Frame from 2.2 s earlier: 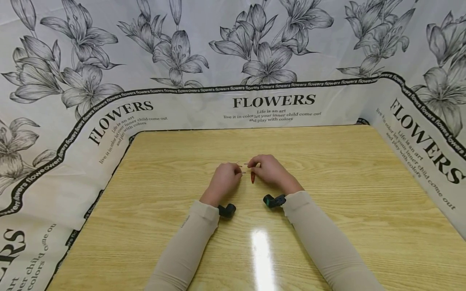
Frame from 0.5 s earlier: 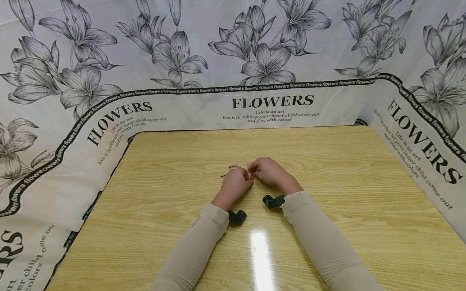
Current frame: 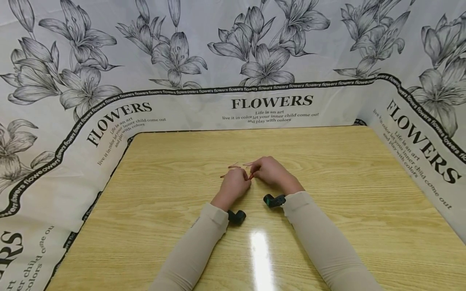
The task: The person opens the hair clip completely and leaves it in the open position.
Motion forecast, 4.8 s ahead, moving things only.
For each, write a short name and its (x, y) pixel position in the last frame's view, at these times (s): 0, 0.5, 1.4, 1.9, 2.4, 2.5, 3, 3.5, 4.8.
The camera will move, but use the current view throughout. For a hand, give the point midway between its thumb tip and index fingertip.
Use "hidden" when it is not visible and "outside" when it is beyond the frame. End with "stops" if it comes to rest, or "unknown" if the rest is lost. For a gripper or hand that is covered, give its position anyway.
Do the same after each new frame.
red snap hair clip: (250, 176) (248, 171) (246, 166) stops
left hand: (255, 182) (251, 174) (250, 166) (251, 165) (248, 164) stops
right hand: (260, 174) (260, 169) (257, 166) (257, 167) (256, 165) stops

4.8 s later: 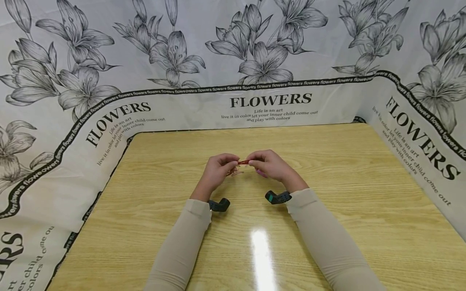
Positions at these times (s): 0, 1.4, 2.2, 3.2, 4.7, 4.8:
red snap hair clip: (243, 162) (243, 165) (245, 168) (245, 174) stops
left hand: (245, 160) (246, 163) (249, 169) (248, 176) stops
right hand: (254, 161) (255, 162) (256, 164) (255, 169) stops

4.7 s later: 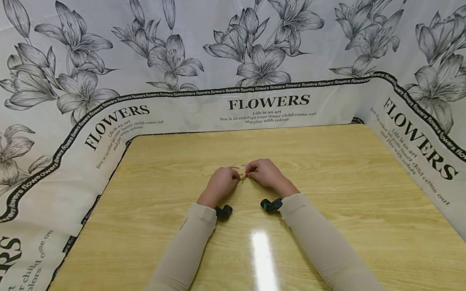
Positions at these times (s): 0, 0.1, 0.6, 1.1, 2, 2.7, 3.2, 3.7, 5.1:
pink-purple snap hair clip: (259, 174) (259, 174) (259, 174) (259, 174) (260, 174) (262, 174) (261, 175) (261, 174) (251, 162)
left hand: (247, 178) (247, 178) (248, 177) (252, 175) (261, 170) (265, 171) (265, 171) (264, 169) (255, 161)
right hand: (254, 173) (255, 171) (257, 168) (262, 166) (272, 175) (273, 178) (273, 177) (274, 176) (264, 162)

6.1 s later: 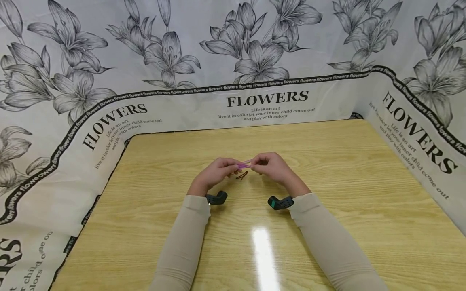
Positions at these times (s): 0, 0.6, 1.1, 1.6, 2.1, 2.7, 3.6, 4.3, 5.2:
pink-purple snap hair clip: (244, 166) (243, 167) (243, 168) (242, 174) (242, 176) (243, 176) (244, 174) (246, 168) (247, 167)
left hand: (248, 166) (248, 166) (248, 166) (250, 174) (248, 176) (249, 176) (250, 173) (249, 165) (251, 166)
right hand: (258, 166) (258, 167) (259, 168) (258, 172) (256, 175) (257, 176) (259, 174) (257, 166) (261, 165)

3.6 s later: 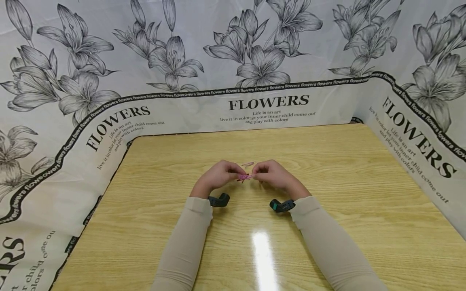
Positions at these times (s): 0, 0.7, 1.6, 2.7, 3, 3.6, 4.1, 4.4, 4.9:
pink-purple snap hair clip: (245, 176) (247, 170) (249, 169) (252, 174) (253, 176) (255, 178) stops

